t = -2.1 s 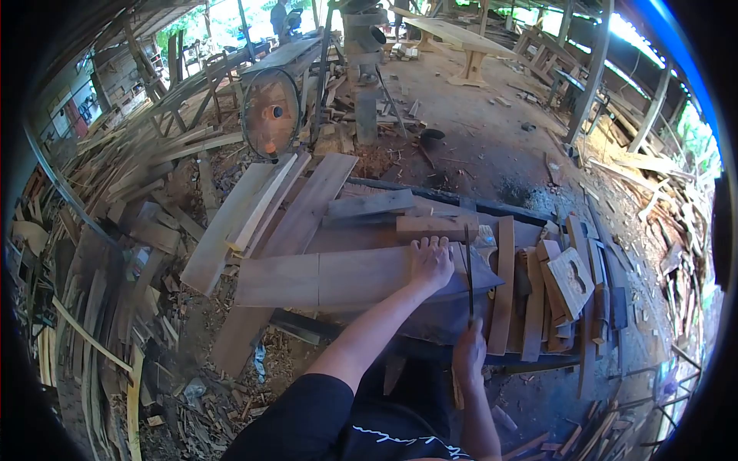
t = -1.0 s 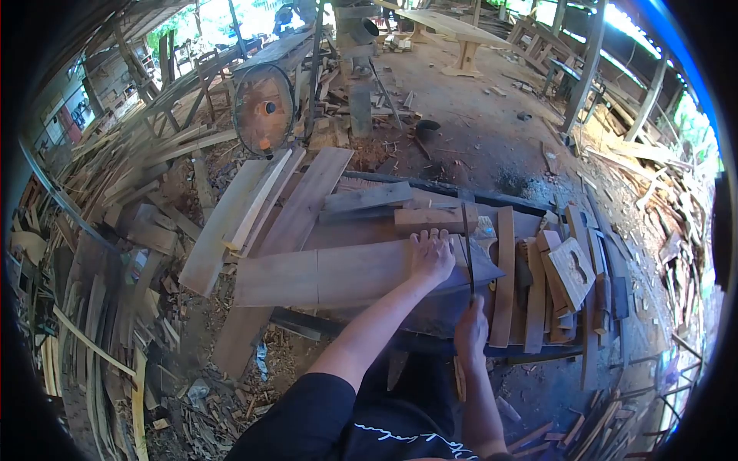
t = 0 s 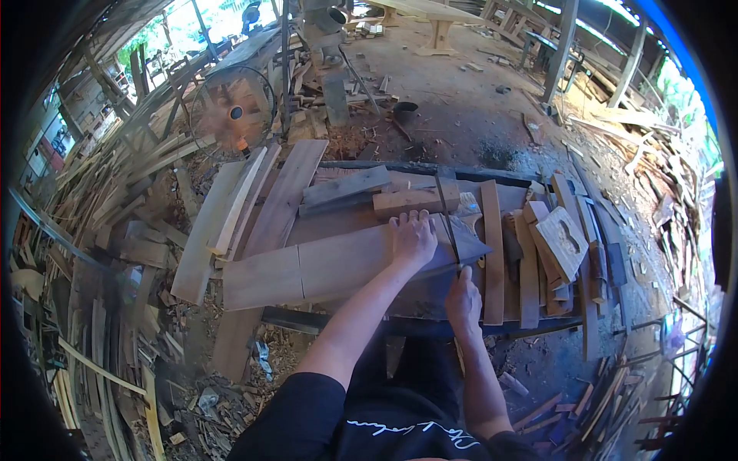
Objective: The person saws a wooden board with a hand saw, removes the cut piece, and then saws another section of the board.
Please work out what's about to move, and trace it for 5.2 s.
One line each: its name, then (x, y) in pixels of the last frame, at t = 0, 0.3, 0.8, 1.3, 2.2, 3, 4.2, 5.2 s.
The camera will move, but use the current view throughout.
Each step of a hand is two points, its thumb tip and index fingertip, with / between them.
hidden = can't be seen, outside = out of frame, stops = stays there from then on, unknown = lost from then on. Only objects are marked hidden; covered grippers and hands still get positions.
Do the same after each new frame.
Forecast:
hand saw: (452, 236) (455, 249) (453, 242) (453, 243) (457, 253) (453, 240) (453, 239) (458, 261)
right hand: (457, 281)/(461, 276) (458, 292)/(461, 288) (457, 284)/(462, 282) (458, 286)/(463, 282) (460, 299)/(465, 296) (456, 276)/(461, 279) (458, 279)/(463, 278) (463, 299)/(466, 298)

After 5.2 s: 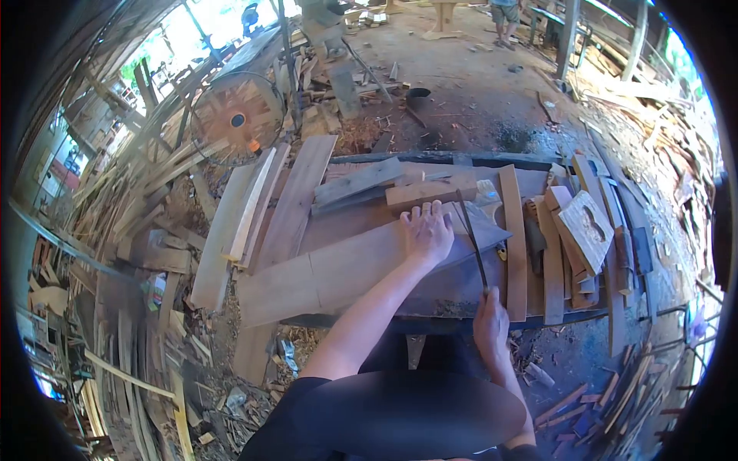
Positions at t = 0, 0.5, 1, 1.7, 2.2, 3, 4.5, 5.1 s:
hand saw: (477, 256) (479, 262) (475, 246) (480, 267) (472, 236) (471, 237) (472, 239) (477, 266)
wide wooden board with pointed end: (367, 262) (370, 260) (373, 257) (374, 261) (376, 257) (382, 259) (371, 261) (371, 258)
right hand: (483, 296)/(487, 296) (485, 300)/(489, 301) (483, 286)/(487, 286) (486, 311)/(490, 312) (479, 271)/(483, 274) (476, 279)/(481, 281) (477, 281)/(482, 282) (480, 306)/(483, 307)

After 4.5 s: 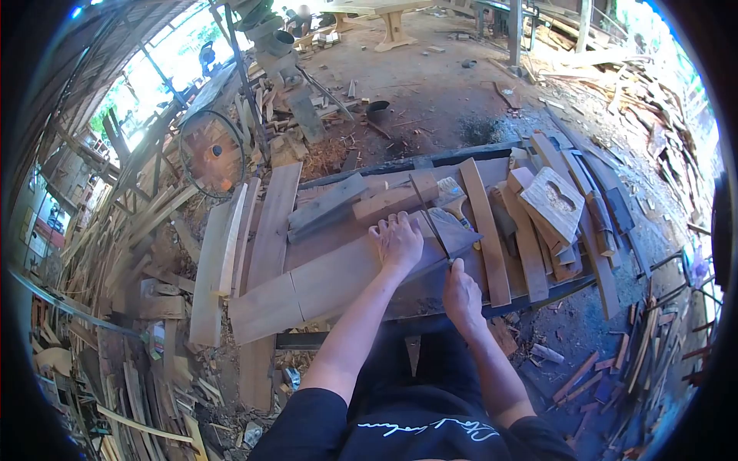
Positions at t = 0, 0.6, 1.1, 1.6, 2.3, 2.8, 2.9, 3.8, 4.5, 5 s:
hand saw: (438, 235) (448, 260) (450, 262) (440, 241) (450, 260) (440, 240) stops
right hand: (452, 274)/(456, 274) (458, 297)/(463, 297) (459, 300)/(465, 301) (454, 281)/(460, 280) (458, 297)/(464, 297) (452, 280)/(458, 279) (451, 277)/(457, 276) (453, 279)/(459, 278) (451, 272)/(456, 271) (450, 273)/(457, 271)

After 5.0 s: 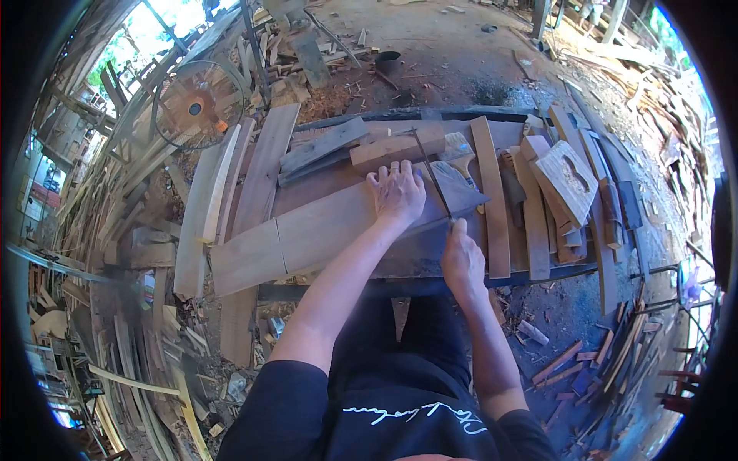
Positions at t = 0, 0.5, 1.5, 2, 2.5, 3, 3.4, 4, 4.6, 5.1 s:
hand saw: (439, 192) (447, 210) (441, 193) (440, 190) (491, 283) (494, 279) (493, 273) (472, 260) (486, 203) (375, 241)
wide wooden board with pointed end: (340, 226) (341, 227) (341, 227) (340, 227) (341, 226) (344, 219) (344, 219) (348, 216) (381, 191) (396, 195)
left hand: (415, 174)/(407, 170) (415, 173)/(406, 170) (416, 173)/(407, 169) (416, 173)/(407, 168) (420, 176)/(406, 168) (433, 235)/(434, 200) (312, 252)/(295, 221) (261, 226)/(250, 235) (305, 192)/(295, 208) (312, 188)/(310, 193)
right hand: (451, 235)/(458, 234) (457, 252)/(462, 253) (453, 237)/(458, 237) (452, 235)/(456, 232) (490, 336)/(494, 336) (492, 326)/(495, 327) (491, 321)/(492, 325) (474, 307)/(475, 313) (489, 246)/(492, 254) (395, 277)/(405, 279)

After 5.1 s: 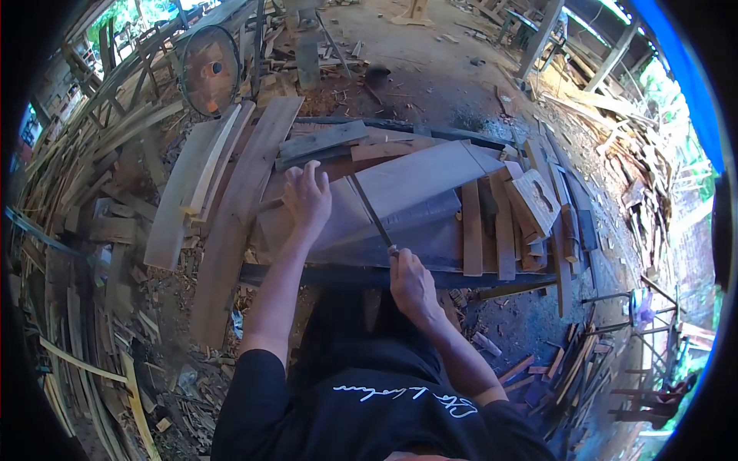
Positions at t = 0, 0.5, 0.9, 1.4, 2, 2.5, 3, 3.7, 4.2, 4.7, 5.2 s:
hand saw: (378, 225) (364, 207) (360, 201) (354, 193) (357, 198) (349, 182) (356, 197) (352, 187) (361, 201) (364, 205) (353, 188)
left hand: (325, 171)/(318, 176) (338, 173)/(333, 179) stops
right hand: (393, 258)/(401, 262) (380, 238)/(388, 242) (377, 234)/(381, 231) (372, 228)/(375, 224) (374, 227)/(378, 225) (364, 209)/(367, 205) (377, 232)/(381, 229) (365, 211)/(370, 208) (381, 237)/(386, 233) (384, 242)/(387, 239) (370, 218)/(374, 213)

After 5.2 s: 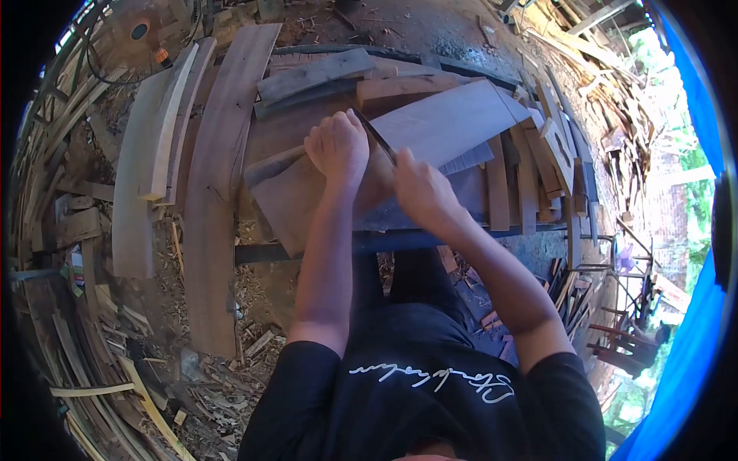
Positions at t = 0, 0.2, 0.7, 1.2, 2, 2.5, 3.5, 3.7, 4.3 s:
hand saw: (381, 141) (390, 155) (398, 165) (386, 147) (389, 151) (366, 123) (396, 162) (370, 128) (395, 162)
right hand: (408, 180)/(412, 172) (417, 194)/(422, 187) (424, 209)/(429, 203) (410, 186)/(416, 180) (417, 191)/(424, 187) (394, 163)/(401, 160) (426, 211)/(433, 207) (395, 165)/(405, 161) (421, 204)/(426, 198)

